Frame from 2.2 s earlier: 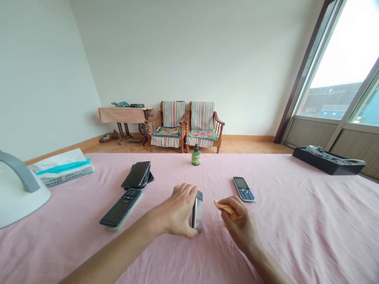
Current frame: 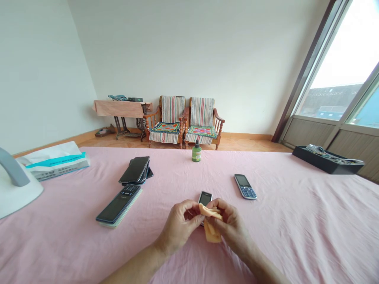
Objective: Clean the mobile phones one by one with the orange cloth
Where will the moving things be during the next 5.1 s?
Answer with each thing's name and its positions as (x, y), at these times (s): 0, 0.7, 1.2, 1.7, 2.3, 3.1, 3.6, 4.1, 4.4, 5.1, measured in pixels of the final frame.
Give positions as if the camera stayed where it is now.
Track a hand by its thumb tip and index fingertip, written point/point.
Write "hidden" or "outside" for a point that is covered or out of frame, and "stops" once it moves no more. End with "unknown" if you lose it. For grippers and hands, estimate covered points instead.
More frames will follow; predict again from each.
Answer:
orange cloth: (211, 222) (197, 212) (189, 204) (190, 205) (191, 206) (192, 203) (198, 204) (203, 208) (204, 210) (203, 212)
silver keypad phone: (204, 202) (211, 210) (212, 209) (245, 182) (245, 184) stops
left hand: (208, 215)/(208, 215) (189, 201)/(193, 201) (185, 198)/(186, 199) (187, 199)/(187, 200) (186, 199)/(186, 200) (188, 197)/(187, 198) (194, 202)/(193, 204) (196, 212)/(196, 204) (157, 217)/(162, 211) (118, 216)/(111, 211)
right hand: (208, 215)/(209, 214) (210, 216)/(215, 198) (215, 215)/(221, 195) (244, 183)/(257, 174) (244, 186)/(255, 178) (195, 204)/(193, 203) (195, 203)/(194, 203) (200, 202)/(199, 204) (202, 203)/(201, 207) (200, 206)/(199, 208)

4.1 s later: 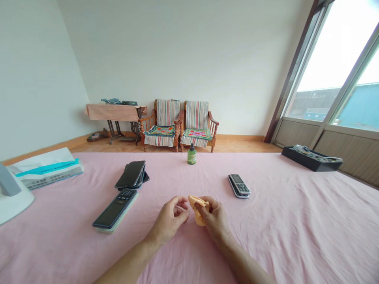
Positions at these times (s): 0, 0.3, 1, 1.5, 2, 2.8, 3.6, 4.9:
orange cloth: (198, 208) (199, 210) (199, 212) (203, 206) (206, 202) (213, 195) (203, 198) (185, 196)
black keypad phone: (115, 207) (115, 207) (115, 211) (169, 208) (181, 215) (185, 216) (183, 211) (185, 213)
left hand: (192, 212)/(192, 205) (154, 219)/(159, 213) (115, 220)/(108, 216) (164, 216)/(163, 207) (181, 237)/(177, 217) (172, 203)/(190, 193) (182, 232)/(178, 219) (182, 234)/(183, 219)
right hand: (195, 202)/(194, 205) (197, 203)/(196, 207) (196, 206)/(195, 209) (202, 201)/(201, 203) (203, 199)/(203, 200) (211, 191)/(210, 194) (201, 198)/(199, 200) (192, 198)/(184, 202)

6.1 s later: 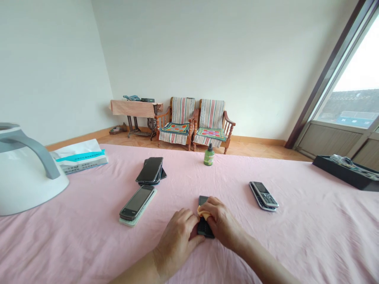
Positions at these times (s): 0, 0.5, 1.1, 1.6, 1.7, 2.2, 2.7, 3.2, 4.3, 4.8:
orange cloth: (204, 213) (215, 201) (208, 218) (212, 230) (216, 230) (208, 230) (213, 229) (211, 223) (203, 216) (203, 210)
left hand: (203, 239)/(203, 229) (203, 239)/(205, 226) (203, 238)/(204, 227) (206, 237)/(203, 226) (207, 237)/(203, 226) (208, 236)/(203, 228) (204, 236)/(202, 228) (203, 237)/(203, 220) (204, 233)/(199, 209) (196, 228)/(201, 236)
right hand: (207, 212)/(200, 217) (220, 205)/(211, 204) (217, 224)/(208, 229) (220, 229)/(209, 235) (221, 231)/(210, 238) (218, 231)/(208, 241) (222, 231)/(210, 238) (221, 225)/(209, 230) (212, 217)/(202, 221) (211, 211)/(201, 214)

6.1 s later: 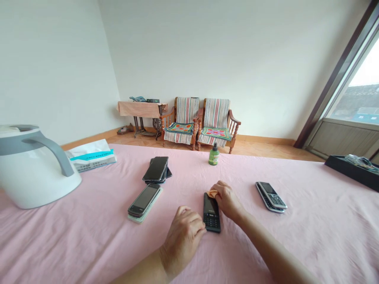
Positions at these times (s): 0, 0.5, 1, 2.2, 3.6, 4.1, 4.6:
orange cloth: (213, 193) (220, 216) (215, 224) (228, 225) (218, 230) (229, 224) (225, 212)
left hand: (205, 228)/(206, 235) (208, 228)/(208, 240) (209, 226)/(210, 238) (208, 229)/(213, 237) (202, 227)/(218, 229) (201, 229)/(218, 229) (209, 229)/(217, 232)
right hand: (218, 195)/(211, 197) (227, 222)/(215, 223) (225, 222)/(217, 230) (234, 229)/(222, 233) (233, 231)/(223, 237) (237, 230)/(224, 233) (232, 216)/(220, 215)

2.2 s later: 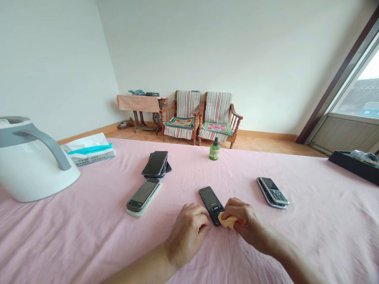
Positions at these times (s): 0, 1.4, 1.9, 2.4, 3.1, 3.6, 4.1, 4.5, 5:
orange cloth: (227, 221) (218, 225) (228, 220) (225, 208) (219, 218) (211, 212) (222, 218) (217, 218) (208, 217)
left hand: (207, 224)/(212, 232) (201, 222)/(218, 225) (200, 224)/(218, 224) (208, 225)/(216, 228) (205, 229)/(207, 235) (199, 235)/(208, 233) stops
right hand: (233, 224)/(222, 228) (233, 227)/(222, 233) (237, 226)/(223, 228) (232, 211)/(220, 211) (227, 218)/(216, 224) (221, 214)/(210, 220) (226, 227)/(213, 222) (223, 220)/(213, 225) (215, 214)/(205, 224)

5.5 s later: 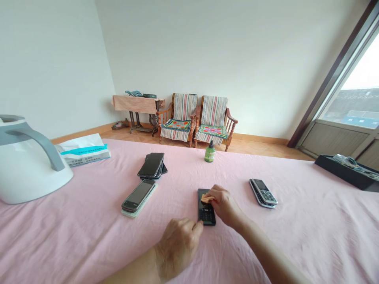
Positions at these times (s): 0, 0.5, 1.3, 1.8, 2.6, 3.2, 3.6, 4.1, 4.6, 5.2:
orange cloth: (207, 198) (201, 188) (209, 188) (217, 213) (241, 205) (237, 204) (223, 188) (203, 208) (216, 195) (204, 207)
black keypad phone: (206, 207) (206, 208) (207, 208) (205, 207) (205, 201) (210, 201) (209, 202) (213, 197) (207, 203) (215, 195)
left hand: (195, 234)/(202, 233) (192, 231)/(199, 236) (192, 234)/(199, 239) (192, 234)/(200, 238) (205, 213)/(198, 203) (199, 209)/(208, 201) (199, 210)/(203, 206) (203, 210)/(203, 211) stops
right hand: (215, 201)/(205, 204) (206, 190)/(198, 193) (213, 188)/(207, 191) (222, 215)/(216, 219) (240, 201)/(237, 203) (235, 199)/(231, 204) (225, 190)/(219, 191) (208, 214)/(198, 216) (218, 202)/(209, 201) (213, 211)/(202, 211)

